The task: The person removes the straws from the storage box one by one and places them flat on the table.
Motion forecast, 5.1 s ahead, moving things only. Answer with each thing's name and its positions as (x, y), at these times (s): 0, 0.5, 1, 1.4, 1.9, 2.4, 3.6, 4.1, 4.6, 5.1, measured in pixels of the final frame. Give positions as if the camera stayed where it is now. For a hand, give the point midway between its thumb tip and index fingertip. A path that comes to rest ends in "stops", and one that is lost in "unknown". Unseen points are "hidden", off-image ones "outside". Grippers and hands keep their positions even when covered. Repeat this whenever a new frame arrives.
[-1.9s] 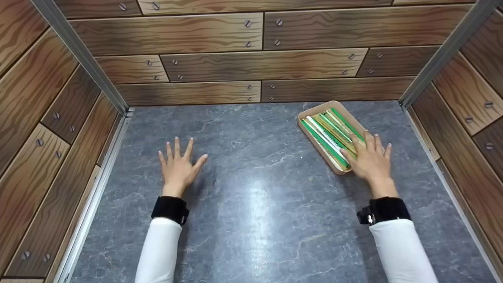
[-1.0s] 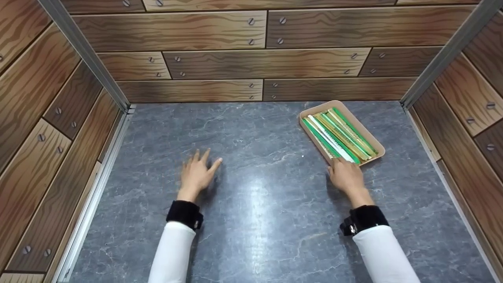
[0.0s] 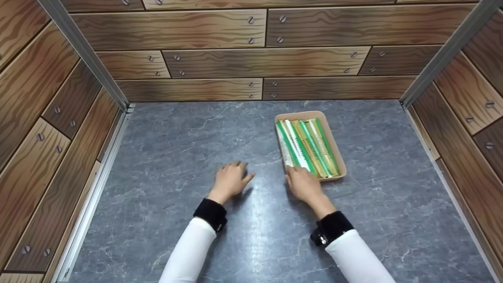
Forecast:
tan storage box: (310, 146) (285, 156) (275, 161) (267, 170) (265, 175) stops
white wrapped straw: hidden hidden hidden hidden hidden hidden (282, 167) (329, 156) (358, 163) (360, 163)
left hand: (257, 171) (262, 164) (254, 162) (247, 168) (243, 172) (244, 167) stops
right hand: (293, 176) (269, 192) (265, 190) (277, 181) (277, 183) (281, 183) (292, 172) (336, 162) (363, 168) (340, 162)

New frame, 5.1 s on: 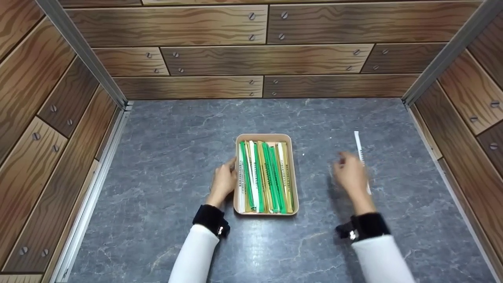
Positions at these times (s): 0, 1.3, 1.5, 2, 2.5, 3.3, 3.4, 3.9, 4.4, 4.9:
green wrapped straw: hidden hidden hidden (272, 171) (273, 173) (278, 168) (277, 167) (312, 155) (346, 161) (351, 162)
right hand: (342, 162) (276, 180) (277, 180) (280, 181) (283, 175) (279, 176) (281, 176) (321, 159) (352, 163) (356, 168)

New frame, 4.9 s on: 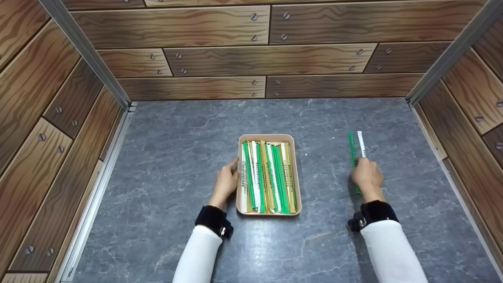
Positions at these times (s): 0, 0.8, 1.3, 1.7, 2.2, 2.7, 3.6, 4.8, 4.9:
white wrapped straw: hidden hidden hidden hidden (275, 169) (279, 173) (331, 161) (355, 162) (355, 162)
right hand: (359, 168) (344, 164) (288, 175) (280, 181) (281, 179) (282, 177) (335, 166) (361, 172) (362, 172)

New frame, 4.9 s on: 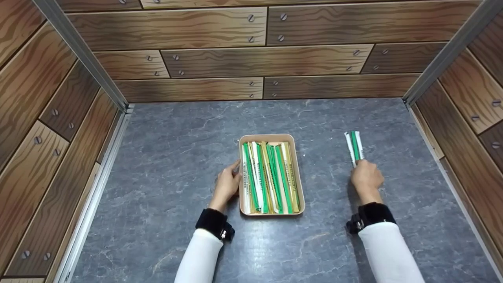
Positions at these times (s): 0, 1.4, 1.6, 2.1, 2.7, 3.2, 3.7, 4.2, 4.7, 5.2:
green wrapped straw: hidden (276, 175) (275, 175) (276, 175) (280, 170) (315, 159) (341, 161) (348, 166) (351, 164) (351, 161)
right hand: (360, 172) (278, 181) (277, 183) (280, 183) (289, 178) (323, 168) (348, 169) (354, 176) (355, 176) (353, 169)

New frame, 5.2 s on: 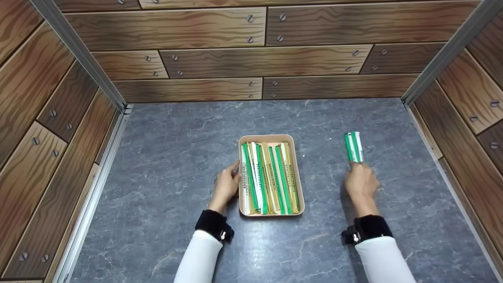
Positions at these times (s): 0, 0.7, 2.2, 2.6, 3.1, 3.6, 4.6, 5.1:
gold wrapped straw: hidden (272, 175) (282, 161) (320, 158) (341, 161) (346, 163) stops
right hand: (352, 169) (278, 182) (291, 171) (327, 165) (349, 173) (353, 176) (282, 186) (274, 190)

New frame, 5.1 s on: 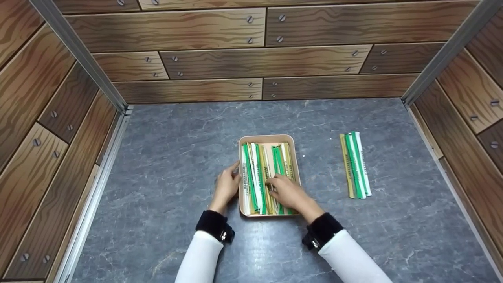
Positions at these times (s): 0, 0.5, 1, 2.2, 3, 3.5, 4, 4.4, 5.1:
white wrapped straw: (269, 175) (272, 177) (273, 177) (326, 161) (343, 164) stops
right hand: (274, 190) (279, 184) (282, 182) (334, 169) (349, 174) (350, 173) (293, 176) (273, 186) (277, 189)

